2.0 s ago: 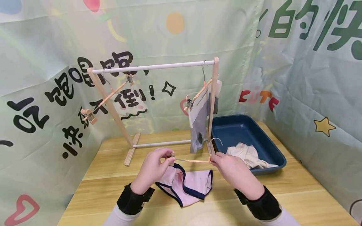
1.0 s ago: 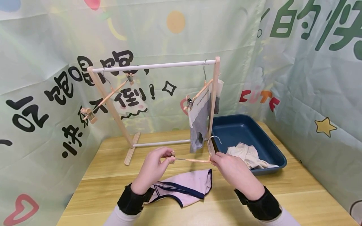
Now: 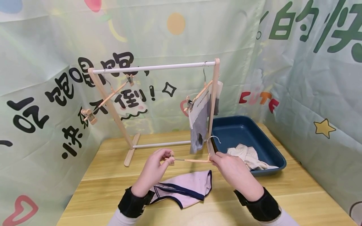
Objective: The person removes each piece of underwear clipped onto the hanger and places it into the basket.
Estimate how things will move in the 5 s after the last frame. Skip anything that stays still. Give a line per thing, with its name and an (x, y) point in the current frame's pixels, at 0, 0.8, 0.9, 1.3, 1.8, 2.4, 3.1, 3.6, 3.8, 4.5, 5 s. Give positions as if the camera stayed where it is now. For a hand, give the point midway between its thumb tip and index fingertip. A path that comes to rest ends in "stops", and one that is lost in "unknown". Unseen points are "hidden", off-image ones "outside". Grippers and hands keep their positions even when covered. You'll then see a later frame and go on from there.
wooden clip hanger: (208, 161) (208, 159) (208, 159) (208, 159) (207, 159) (206, 159) (204, 159) (202, 159) (200, 156) (192, 152) (181, 148)
left hand: (177, 158) (177, 156) (177, 157) (177, 157) (178, 155) (177, 158) (175, 158) (171, 157) (167, 156) (155, 155) (143, 153)
right hand: (214, 164) (214, 161) (214, 161) (213, 161) (213, 162) (213, 161) (209, 160) (208, 160) (209, 158) (208, 166) (205, 169)

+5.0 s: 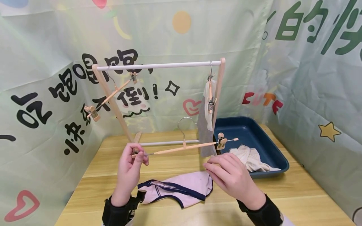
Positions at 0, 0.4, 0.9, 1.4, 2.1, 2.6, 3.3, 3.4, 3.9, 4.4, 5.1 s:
wooden clip hanger: (184, 148) (175, 143) (165, 138) (158, 134) (147, 130) (135, 123) (129, 119) stops
left hand: (146, 152) (135, 149) (124, 148) (117, 147) (103, 149) (94, 148) (90, 146) (90, 145) (94, 145) (96, 144) (97, 144)
right hand: (208, 170) (207, 170) (207, 169) (206, 170) (205, 171) (204, 171) (203, 171) (203, 171) (200, 171) (194, 176) (182, 187)

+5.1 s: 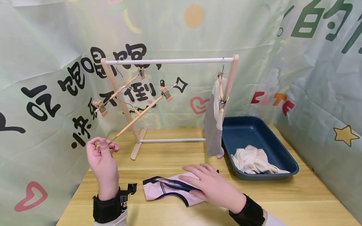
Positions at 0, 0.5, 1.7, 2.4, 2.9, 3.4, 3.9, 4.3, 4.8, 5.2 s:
pink underwear with navy trim: (180, 188) (180, 188) (179, 189) (179, 189) (176, 188) (179, 188) (182, 186) (188, 187) (193, 177) (200, 166)
right hand: (188, 186) (182, 195) (180, 198) (181, 200) (184, 196) (187, 195) (186, 187) (191, 183) (198, 172) (207, 163)

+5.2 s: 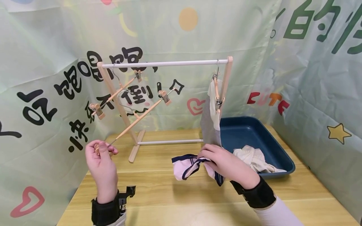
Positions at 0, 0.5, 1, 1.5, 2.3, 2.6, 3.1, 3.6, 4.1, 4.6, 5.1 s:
pink underwear with navy trim: (196, 166) (201, 162) (208, 157) (222, 147) (250, 132) (256, 130) (264, 128) (266, 129) (264, 131) (261, 135) (262, 140)
right hand: (204, 163) (211, 156) (220, 150) (237, 139) (268, 124) (275, 122) (282, 121) (283, 121) (279, 123) (276, 127) (273, 131)

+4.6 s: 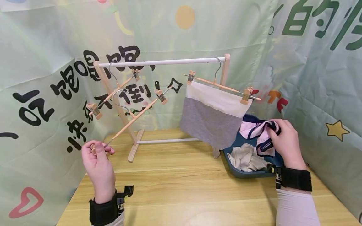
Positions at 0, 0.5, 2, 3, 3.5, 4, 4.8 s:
pink underwear with navy trim: (260, 133) (261, 138) (255, 151) stops
right hand: (275, 125) (272, 128) (261, 145) (260, 149) (261, 149) (262, 146) (258, 137)

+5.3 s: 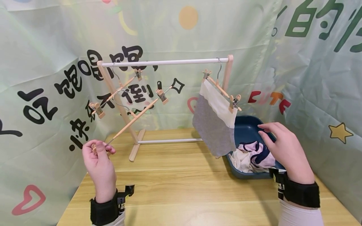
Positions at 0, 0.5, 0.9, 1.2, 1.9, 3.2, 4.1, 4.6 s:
wooden clip hanger: (136, 119) (136, 118) (137, 119) (137, 118) (134, 118) (136, 118) (134, 105) (135, 98)
left hand: (100, 142) (100, 142) (101, 142) (101, 142) (99, 142) (101, 143) (99, 127) (101, 117)
right hand: (264, 131) (252, 134) (240, 141) (231, 147) (212, 156) (204, 160) stops

